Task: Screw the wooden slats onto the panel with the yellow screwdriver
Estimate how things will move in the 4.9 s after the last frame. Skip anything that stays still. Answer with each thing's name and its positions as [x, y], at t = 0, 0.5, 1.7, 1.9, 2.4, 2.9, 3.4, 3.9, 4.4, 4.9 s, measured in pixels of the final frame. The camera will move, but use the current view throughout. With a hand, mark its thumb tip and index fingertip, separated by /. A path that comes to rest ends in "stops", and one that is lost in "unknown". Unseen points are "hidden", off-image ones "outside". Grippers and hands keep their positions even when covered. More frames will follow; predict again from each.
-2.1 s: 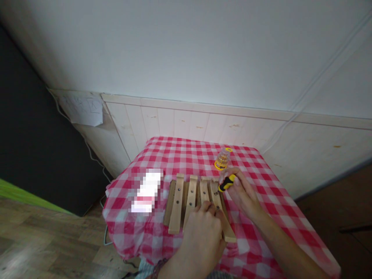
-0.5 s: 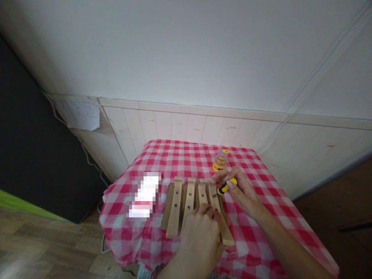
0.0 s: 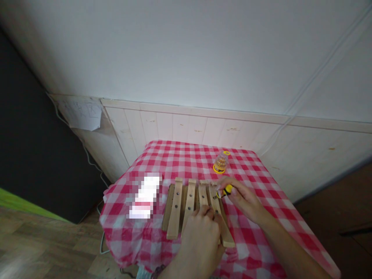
right hand: [231, 187]/[221, 190] [233, 188]/[225, 189] [240, 192]/[224, 194] [234, 199]/[225, 193] [228, 178]/[239, 188] [227, 189]/[221, 191] [224, 178]/[223, 180] [222, 190]/[230, 191] [226, 184]/[217, 186] [234, 190]/[219, 189]

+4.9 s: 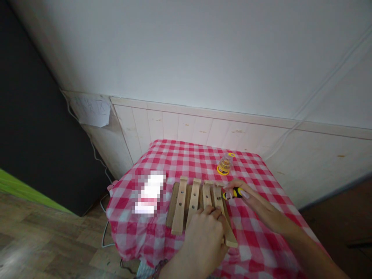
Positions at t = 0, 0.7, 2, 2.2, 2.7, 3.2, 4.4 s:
right hand: [240, 191]/[223, 190] [229, 180]/[240, 189] [230, 183]/[223, 182] [235, 192]/[227, 189] [231, 187]/[243, 193] [235, 192]/[232, 205] [246, 184]/[223, 187]

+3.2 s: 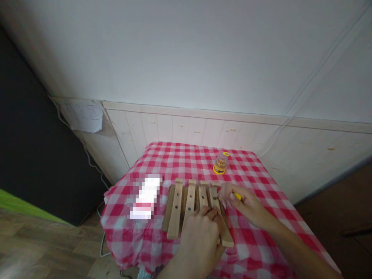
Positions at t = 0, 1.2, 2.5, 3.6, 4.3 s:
yellow and black screwdriver: [231, 196] [228, 191] stops
right hand: [229, 191]/[226, 203] [239, 182]/[217, 186] [237, 186]/[224, 197] [233, 186]/[214, 189] [226, 188]/[218, 187]

